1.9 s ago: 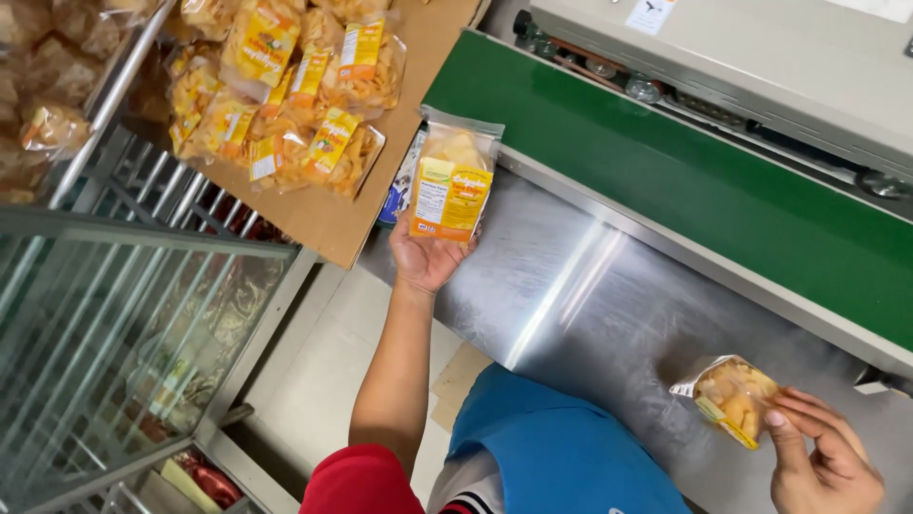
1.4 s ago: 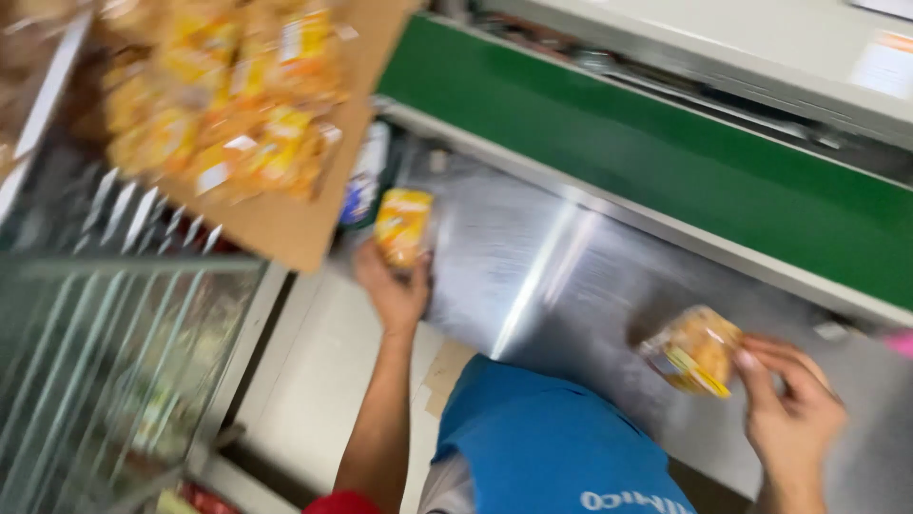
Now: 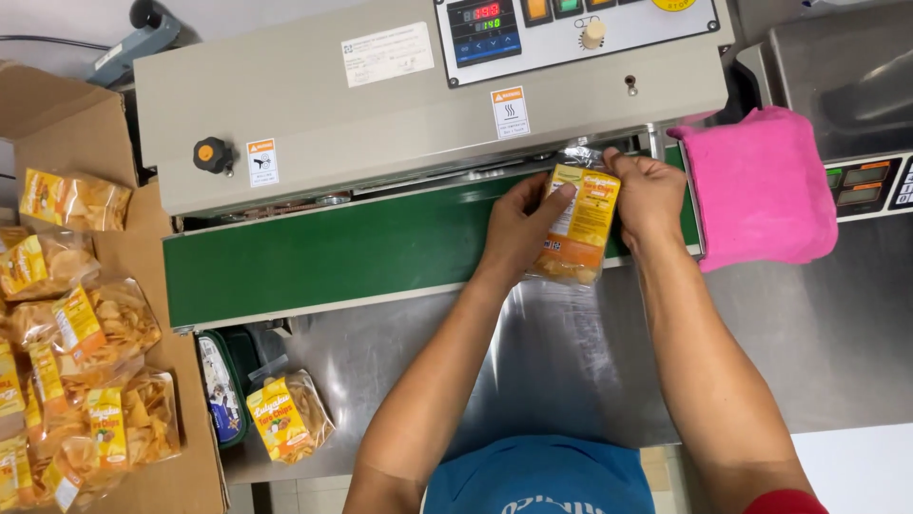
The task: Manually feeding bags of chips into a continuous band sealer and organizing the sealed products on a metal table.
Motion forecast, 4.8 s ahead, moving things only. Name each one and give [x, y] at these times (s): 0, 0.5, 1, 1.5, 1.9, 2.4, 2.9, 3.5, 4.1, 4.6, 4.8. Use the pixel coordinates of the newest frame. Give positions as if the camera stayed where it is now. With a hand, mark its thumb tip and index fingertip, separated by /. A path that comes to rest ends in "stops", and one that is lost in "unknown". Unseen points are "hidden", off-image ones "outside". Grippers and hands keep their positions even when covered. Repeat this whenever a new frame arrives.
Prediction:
clear chip bag with yellow label: [576, 221] [569, 209] [558, 208] [495, 206] [495, 206] [495, 206] [495, 206] [495, 206] [495, 206] [430, 219] [422, 220]
left hand: [584, 188]/[561, 176] [564, 174]/[537, 167] [536, 185]/[504, 178] [462, 450]/[460, 404] outside/[478, 512] outside [423, 513]/[404, 482] [271, 484]/[273, 454] [382, 331]/[362, 284] [405, 308]/[375, 263] [395, 306]/[368, 265]
right hand: [610, 154]/[606, 172] [606, 148]/[595, 151] [614, 223]/[613, 209] [644, 371]/[636, 366] [495, 442]/[486, 428] [493, 477]/[484, 461] [542, 370]/[535, 361] [473, 329]/[479, 311] [468, 305]/[480, 277] [435, 295]/[447, 256] [433, 288]/[440, 255]

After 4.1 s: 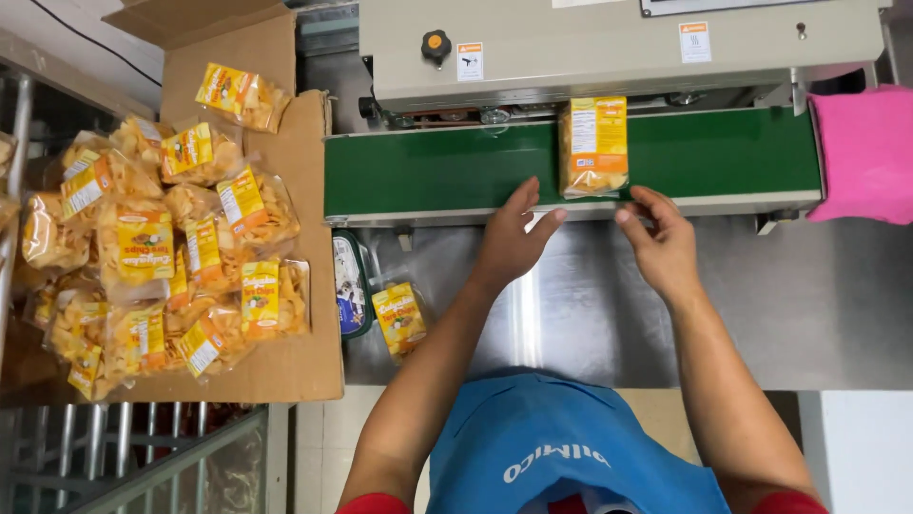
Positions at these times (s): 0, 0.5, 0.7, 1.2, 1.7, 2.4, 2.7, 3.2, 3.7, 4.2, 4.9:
clear chip bag with yellow label: [593, 146] [575, 146] [568, 145] [551, 148] [531, 149] [496, 149] [486, 143] [471, 142] [456, 150] [441, 156] [418, 163]
left hand: [562, 214]/[534, 180] [600, 187]/[552, 161] [590, 186]/[548, 161] [571, 189]/[530, 164] [579, 190]/[494, 149] [544, 183]/[473, 144] [535, 173]/[461, 138] [520, 170]/[443, 137] [501, 179]/[425, 147] [480, 192]/[406, 160] [446, 200]/[375, 172]
right hand: [622, 212]/[635, 189] [597, 198]/[610, 166] [599, 190]/[606, 164] [579, 196]/[588, 165] [574, 230]/[574, 207] [665, 277]/[660, 276] [663, 279]/[657, 276] [661, 288]/[655, 284] [659, 296]/[655, 292] [645, 309]/[642, 302] [617, 312]/[616, 305]

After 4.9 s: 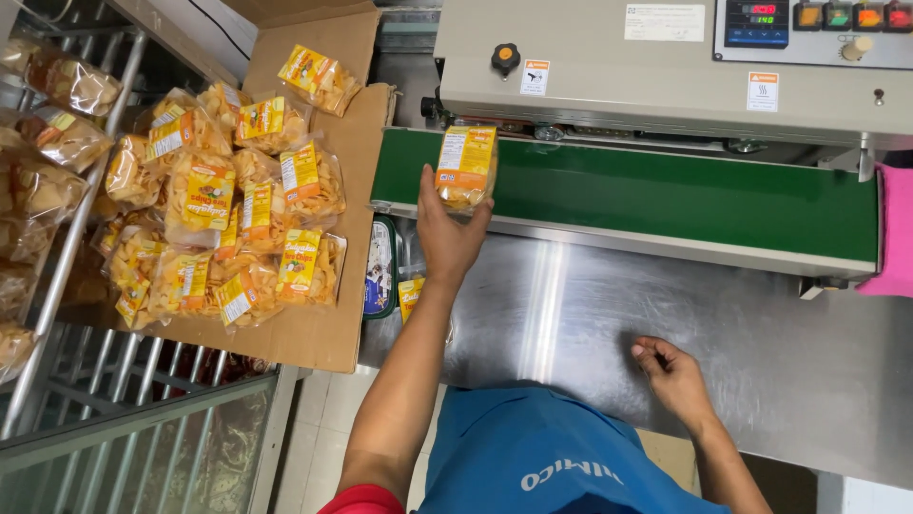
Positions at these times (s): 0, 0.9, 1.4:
clear chip bag with yellow label: [466, 167] [387, 288] [368, 300]
left hand: [487, 205]/[426, 167] [337, 319]/[380, 297] [312, 323]/[355, 305]
right hand: [635, 349]/[635, 342] [496, 305]/[490, 293] [434, 277]/[425, 266]

